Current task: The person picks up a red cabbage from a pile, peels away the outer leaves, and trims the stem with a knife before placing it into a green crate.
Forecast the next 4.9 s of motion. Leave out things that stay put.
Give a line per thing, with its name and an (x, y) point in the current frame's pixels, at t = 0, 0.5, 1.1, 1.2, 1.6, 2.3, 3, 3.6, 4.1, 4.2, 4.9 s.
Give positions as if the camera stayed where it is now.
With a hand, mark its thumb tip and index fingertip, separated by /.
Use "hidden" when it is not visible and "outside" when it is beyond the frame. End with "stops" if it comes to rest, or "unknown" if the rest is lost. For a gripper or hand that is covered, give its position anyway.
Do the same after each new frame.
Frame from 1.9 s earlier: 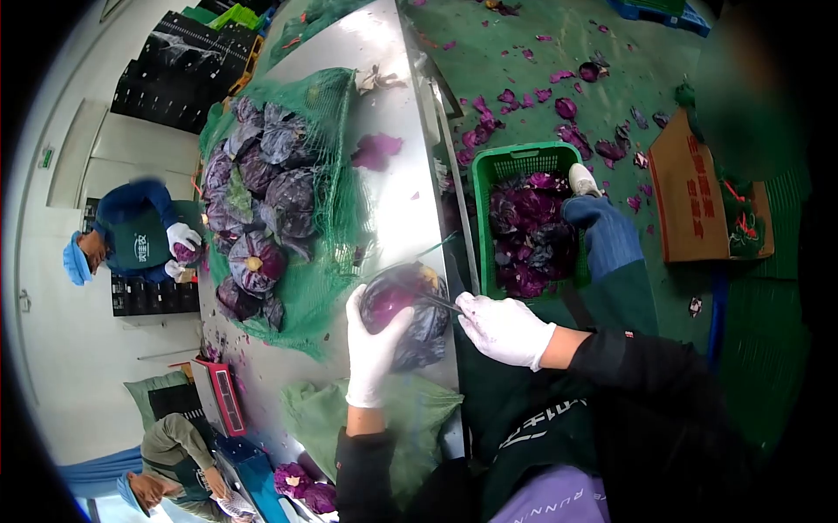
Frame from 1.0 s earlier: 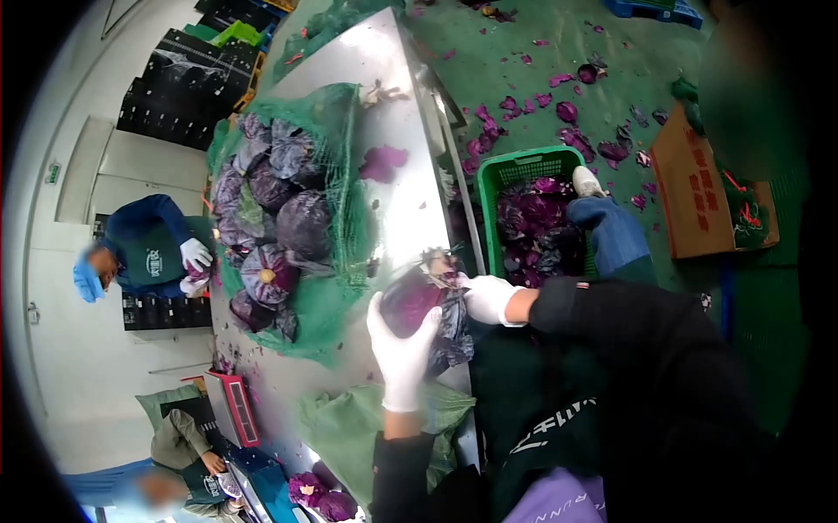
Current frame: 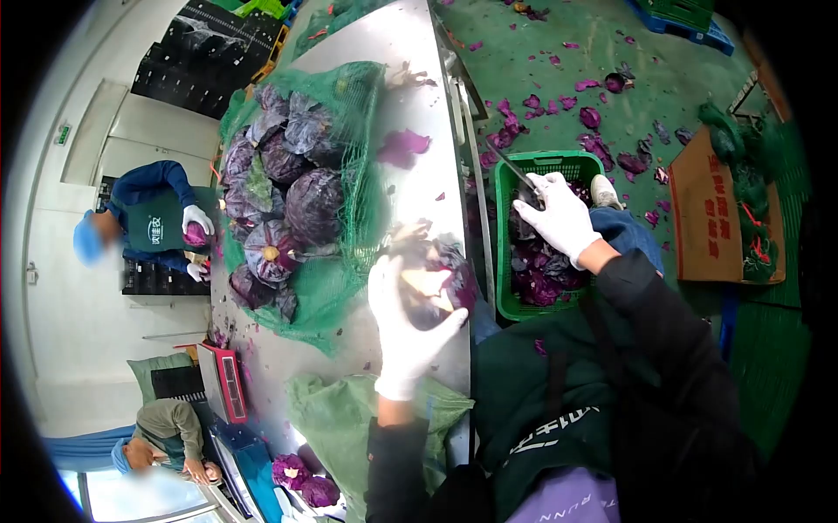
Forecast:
red cabbage: (429, 285) (439, 295) (419, 307) (422, 307) (424, 315) (420, 309) (430, 319) (419, 327) (411, 327) (418, 325) (411, 323)
curved knife: (519, 175) (447, 261) (414, 292) (480, 249) (437, 267) (440, 298) (413, 290) (432, 289) (420, 311) (425, 269) (411, 312)
left hand: (460, 313)/(396, 261) (465, 323)/(416, 269) (455, 339)/(399, 294) (453, 338)/(388, 299) (451, 359)/(385, 308) (458, 335)/(393, 286) (452, 361)/(397, 288) (446, 364)/(372, 320) (450, 346)/(378, 307) (453, 348)/(380, 311) (447, 352)/(370, 308)
right hand: (522, 203)/(520, 182) (462, 272)/(446, 252) (439, 307)/(435, 276) (481, 265)/(484, 250) (440, 285)/(437, 264) (460, 305)/(448, 267) (443, 302)/(436, 277) (444, 307)/(432, 278) (442, 327)/(434, 314) (446, 284)/(451, 273) (436, 326)/(414, 290)

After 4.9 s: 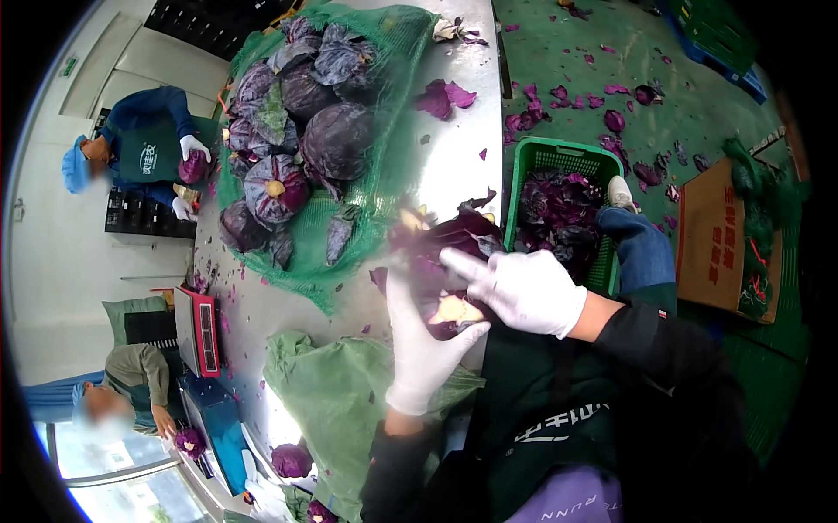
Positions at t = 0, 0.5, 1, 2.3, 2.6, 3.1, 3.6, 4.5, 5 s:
red cabbage: (443, 285) (454, 295) (446, 288) (455, 297) (447, 276) (462, 271) (460, 264) (453, 274) (473, 254)
curved knife: (448, 272) (473, 181) (470, 238) (491, 193) (513, 207) (523, 178) (466, 228) (467, 193) (512, 220)
left hand: (477, 324)/(399, 261) (478, 336)/(407, 274) (469, 328)/(405, 267) (481, 329)/(409, 286) (480, 310)/(403, 262) (476, 322)/(432, 243) (478, 304)/(419, 226) (477, 301)/(440, 242) (490, 276)/(441, 220)
right hand: (475, 292)/(455, 247) (495, 200)/(499, 199) (480, 263)/(474, 237) (502, 195)/(495, 204) (503, 225)/(506, 185) (515, 225)/(526, 178) (475, 278)/(487, 233) (470, 226)/(488, 204) (526, 265)/(525, 196)

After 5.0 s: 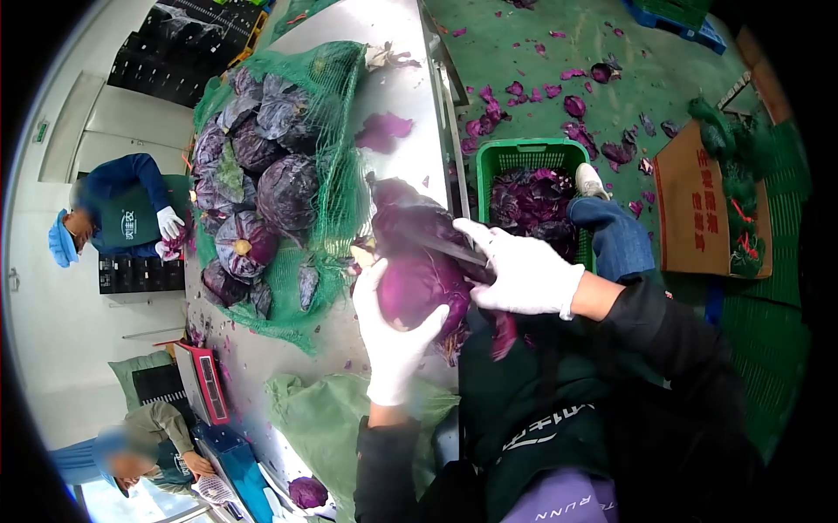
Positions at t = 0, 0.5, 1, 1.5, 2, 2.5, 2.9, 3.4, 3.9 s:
red cabbage: (419, 290) (408, 293) (412, 297) (398, 308) (400, 304) (385, 296) (377, 296) stops
curved knife: (452, 251) (442, 242) (457, 231) (439, 277) (469, 250) (428, 284) (494, 201) (416, 250) (420, 261)
left hand: (440, 308)/(382, 264) (420, 312)/(372, 261) (430, 320)/(379, 262) (402, 328)/(350, 298) (399, 316)/(358, 281) (353, 308)/(338, 289) (337, 304)/(329, 285) (332, 308)/(335, 283) (407, 320)/(335, 287)
right hand: (471, 293)/(463, 224) (453, 287)/(454, 243) (463, 250)/(468, 241) (428, 311)/(435, 267) (474, 260)/(477, 250) (405, 302)/(417, 288) (488, 227)/(492, 224) (419, 277)/(423, 249) (430, 272)/(433, 258)

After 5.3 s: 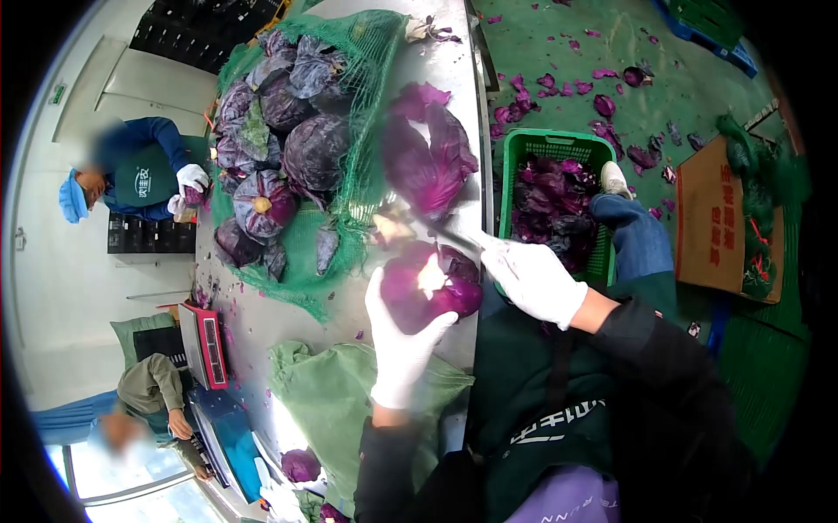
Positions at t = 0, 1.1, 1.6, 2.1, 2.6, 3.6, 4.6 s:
red cabbage: (429, 285) (433, 302) (431, 298) (433, 283) (434, 280) (440, 287) (420, 335)
curved knife: (458, 241) (465, 189) (449, 295) (437, 287) (428, 273) (415, 253) (466, 204)
left hand: (457, 315)/(389, 266) (461, 338)/(389, 278) (460, 332)/(390, 264) (463, 312)/(393, 259) (457, 301)/(392, 257) (463, 321)/(401, 249) (428, 354)/(382, 309)
right hand: (480, 270)/(466, 231) (473, 190)/(471, 206) (474, 309)/(462, 269) (462, 299)/(453, 263) (455, 287)/(443, 260) (438, 264)/(445, 237) (491, 240)/(500, 210)

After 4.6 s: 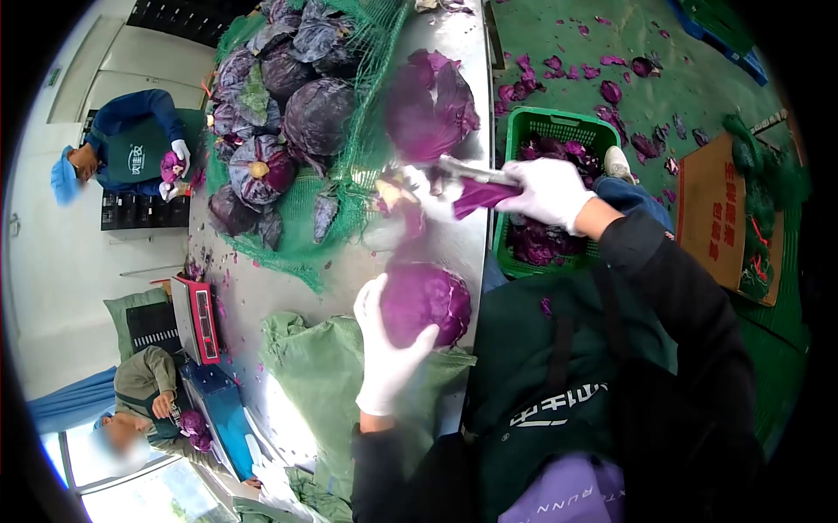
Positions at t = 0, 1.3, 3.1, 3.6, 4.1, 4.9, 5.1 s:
red cabbage: (426, 305) (438, 278) (286, 438) (287, 446) stops
curved knife: (474, 173) (555, 193) hidden (523, 141) (582, 205) (336, 142) (355, 137)
red cabbage: (321, 116) (321, 116) (321, 116) (321, 116) (324, 120) (326, 192) (324, 198)
large purple cabbage leaf: (429, 112) (429, 112) (429, 112) (456, 111) hidden hidden hidden
left hand: (431, 327)/(385, 278) (440, 297)/(390, 262) (265, 442)/(269, 427) (202, 309)/(207, 292) (333, 98)/(304, 90) (326, 215)/(290, 214) (333, 223)/(272, 205)
right hand: (499, 211)/(508, 181) (549, 198)/(549, 190) (416, 230)/(391, 206) (511, 171)/(509, 151) (568, 199)/(565, 201) (328, 152)/(332, 146) (353, 167)/(356, 162)

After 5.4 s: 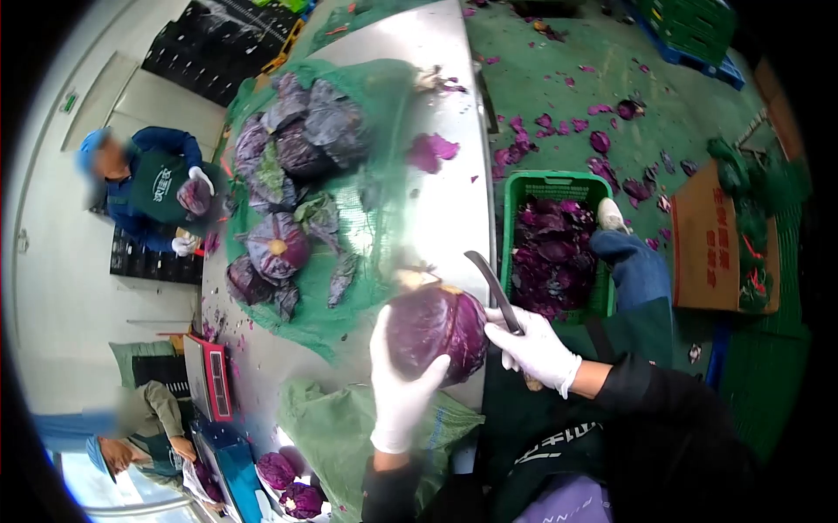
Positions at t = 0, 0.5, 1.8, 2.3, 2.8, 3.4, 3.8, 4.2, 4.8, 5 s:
curved knife: (499, 295) (483, 320) (471, 298) (485, 238) (475, 293) (480, 244) (482, 262) (459, 319) (486, 314) (489, 344)
red cabbage: (436, 335) (452, 333) (435, 340) (461, 309) (448, 327) (450, 331) (460, 334) (455, 337) (450, 341) (450, 341)
left hand: (448, 357)/(385, 307) (468, 351)/(420, 299) (437, 367)/(395, 316) (454, 314)/(428, 278) (449, 337)/(392, 313) (451, 349)/(402, 325) (465, 347)/(423, 308) (456, 340)/(410, 312) (450, 344)/(408, 338) (450, 341)/(406, 333)
right hand: (482, 328)/(477, 314) (519, 341)/(508, 313) (487, 321)/(476, 297) (501, 248)/(490, 222) (496, 326)/(487, 277) (489, 275)/(489, 253) (486, 277)/(491, 253) (493, 330)/(483, 293) (512, 339)/(506, 304) (504, 358)/(503, 310)

